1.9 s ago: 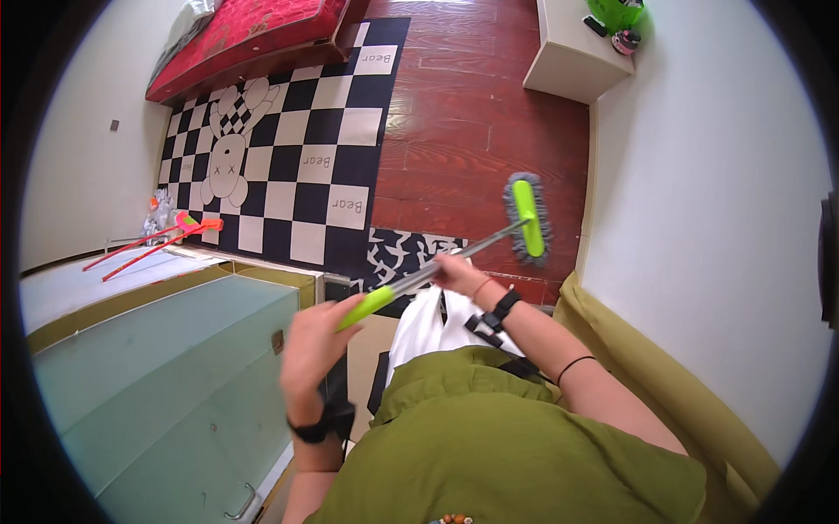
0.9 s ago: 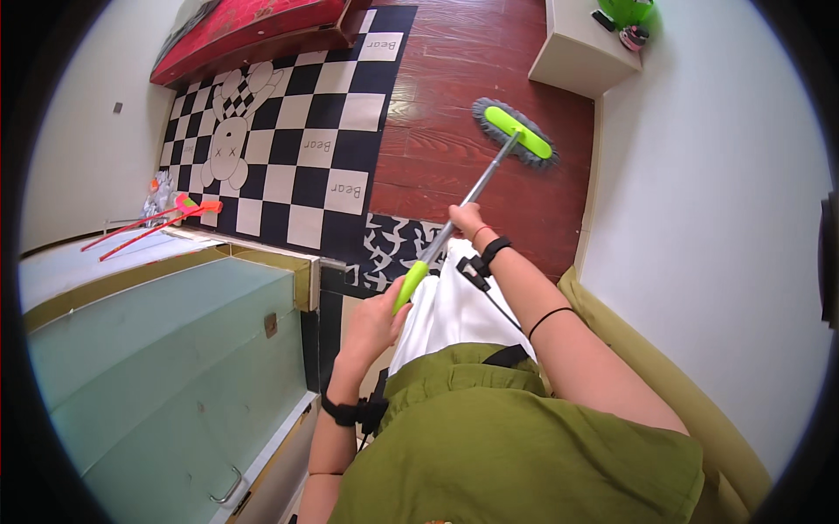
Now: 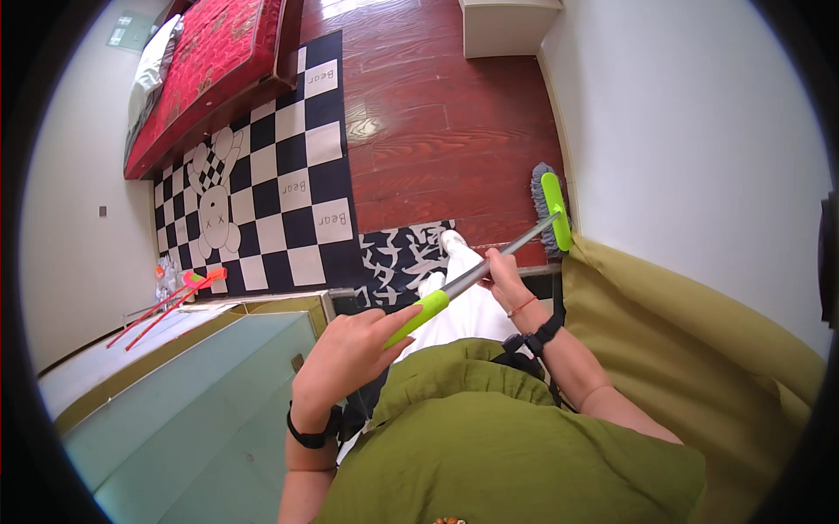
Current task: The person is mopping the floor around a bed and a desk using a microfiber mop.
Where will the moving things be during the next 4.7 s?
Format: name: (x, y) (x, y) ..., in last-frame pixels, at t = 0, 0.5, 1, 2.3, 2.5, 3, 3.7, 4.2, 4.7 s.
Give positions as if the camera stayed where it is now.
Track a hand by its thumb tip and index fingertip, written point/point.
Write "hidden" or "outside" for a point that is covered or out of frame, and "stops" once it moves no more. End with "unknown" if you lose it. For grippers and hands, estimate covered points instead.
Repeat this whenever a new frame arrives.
green microfiber mop: (496, 257) (463, 257) (448, 250) (352, 216) (362, 150) (349, 108) (366, 58) (421, 27) (337, 22)
left hand: (407, 339)/(417, 307) (396, 337)/(393, 307) (377, 331)/(374, 306) (328, 330)/(317, 316) (348, 240)/(329, 216) (262, 174)/(271, 143) (281, 75)/(290, 54) (353, 26)/(366, 12) (247, 26)/(253, 16)
right hand: (486, 249)/(482, 256) (457, 244)/(455, 248) (441, 241)/(440, 249) (353, 235)/(362, 239) (361, 163)/(368, 172) (362, 133)/(364, 140) (383, 89)/(386, 89) (436, 55)/(439, 53) (338, 61)/(339, 61)

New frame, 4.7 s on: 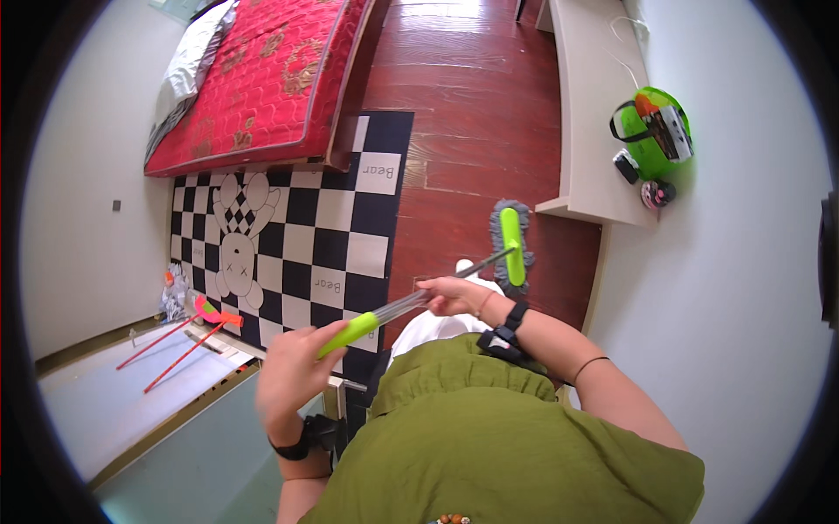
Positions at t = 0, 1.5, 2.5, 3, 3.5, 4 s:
green microfiber mop: (435, 291) (350, 157) (439, 90) (413, 36) (472, 42) outside
left hand: (339, 353)/(342, 325) (258, 192)/(261, 172) (349, 85)/(356, 73) (345, 19)/(341, 18) (407, 9)/(415, 3) outside
right hand: (418, 284)/(420, 293) (358, 177)/(359, 183) (428, 116)/(428, 122) (398, 67)/(398, 75) (467, 71)/(469, 73) (384, 12)/(386, 13)

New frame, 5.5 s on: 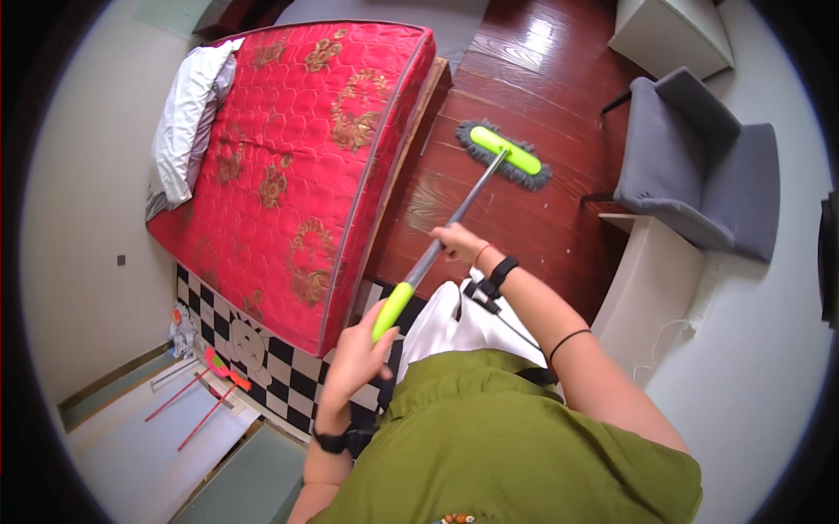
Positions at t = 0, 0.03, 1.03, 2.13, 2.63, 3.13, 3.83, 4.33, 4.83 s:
green microfiber mop: (448, 231) (456, 222) (403, 315) (363, 395) (432, 336) (387, 412) (530, 359) (554, 349) (514, 287)
left hand: (397, 333)/(388, 306) (407, 325)/(398, 296) (386, 448)/(368, 447) (339, 479)/(327, 463) (396, 419)/(384, 405) (345, 491)/(336, 480) (474, 428)/(472, 413) (499, 394)/(505, 376) (481, 392)/(466, 374)
right hand: (428, 236)/(435, 248) (437, 227)/(443, 238) (414, 328)/(410, 317) (377, 396)/(375, 392) (440, 333)/(440, 328) (389, 412)/(388, 408) (512, 351)/(511, 344) (528, 338)/(530, 332) (492, 287)/(487, 284)

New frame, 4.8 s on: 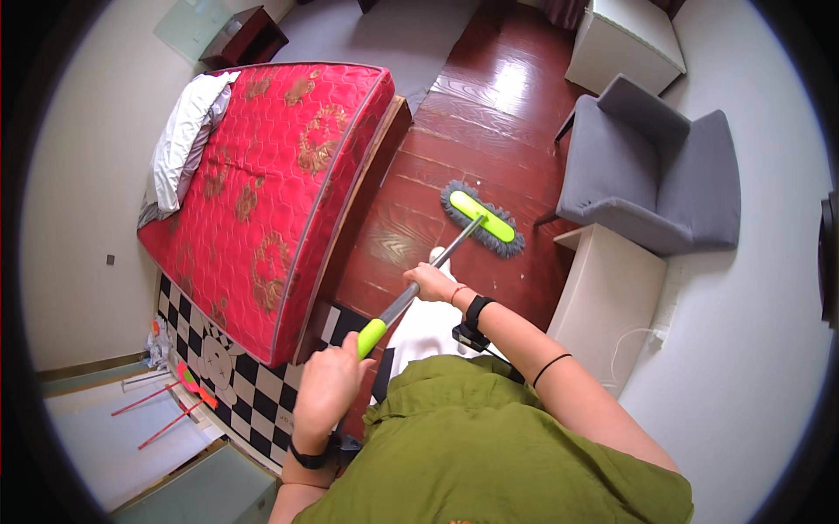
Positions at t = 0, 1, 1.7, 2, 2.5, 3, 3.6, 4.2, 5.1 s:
green microfiber mop: (423, 278) (502, 168) (464, 112) (421, 98) (448, 66) (450, 28) (499, 24) (588, 50) outside
left hand: (370, 363)/(353, 341) (436, 173)/(443, 154) (392, 92)/(391, 80) (370, 87)/(354, 91) (412, 72)/(397, 74) (400, 11)/(393, 8) (453, 2)/outside (556, 24)/(550, 20) outside
right hand: (418, 290)/(412, 286) (500, 190)/(499, 189) (450, 149)/(447, 147) (407, 137)/(405, 135) (438, 99)/(435, 98) (441, 57)/(442, 55) (483, 50)/(490, 52) (576, 72)/(577, 71) (492, 22)/(491, 22)

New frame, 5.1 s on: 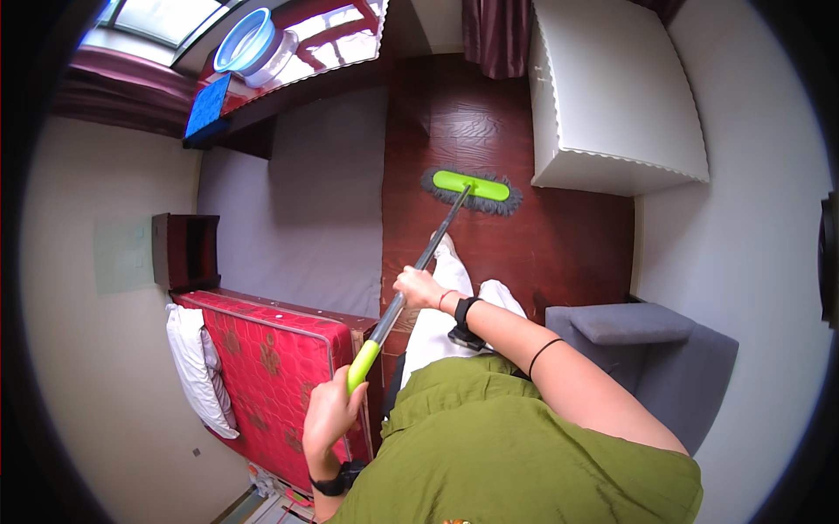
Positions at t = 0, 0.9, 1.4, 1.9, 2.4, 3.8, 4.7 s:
green microfiber mop: (412, 279) (395, 178) (423, 111) (436, 85) (418, 117) (387, 277) (540, 252)
left hand: (363, 384)/(350, 375) (343, 256)/(343, 218) (403, 151)/(392, 132) (423, 117)/(408, 101) (377, 138)/(367, 143) (333, 383)/(322, 371) (482, 261)/(473, 253)
right hand: (404, 298)/(403, 294) (396, 218)/(405, 212) (431, 144)/(436, 138) (445, 122)/(443, 118) (430, 161)/(429, 163) (409, 304)/(408, 297) (539, 277)/(544, 276)

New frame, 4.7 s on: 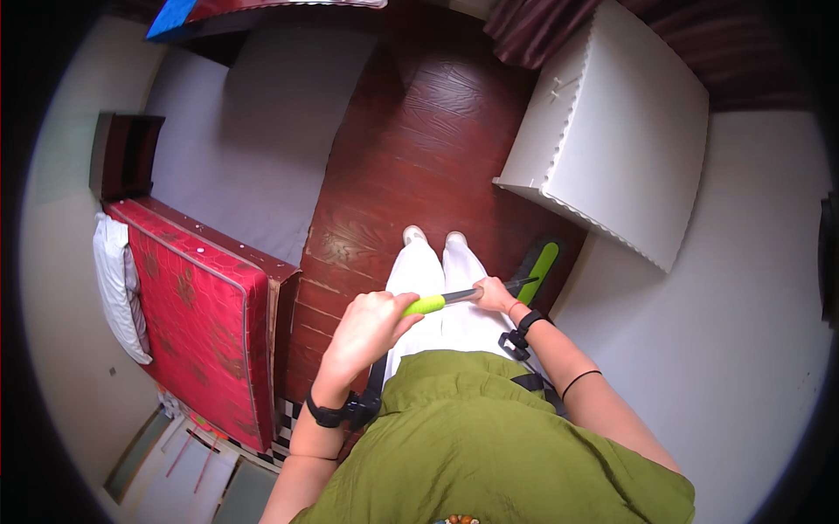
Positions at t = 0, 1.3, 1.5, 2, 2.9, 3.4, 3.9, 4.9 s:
green microfiber mop: (480, 292) (550, 303) (544, 303) (581, 257) (445, 292) (249, 299) (337, 332) (288, 387)
left hand: (418, 317)/(412, 302) (578, 248)/(571, 250) (572, 239)/(562, 241) (629, 188)/(602, 191) (329, 312)/(331, 338) (127, 388)/(154, 403) (219, 384)/(230, 398) (207, 475)/(226, 477)
right hand: (470, 298)/(475, 297) (514, 288)/(515, 294) (510, 289)/(509, 294) (533, 236)/(534, 241) (436, 282)/(438, 283) (259, 286)/(258, 282) (353, 308)/(354, 309) (294, 363)/(295, 360)

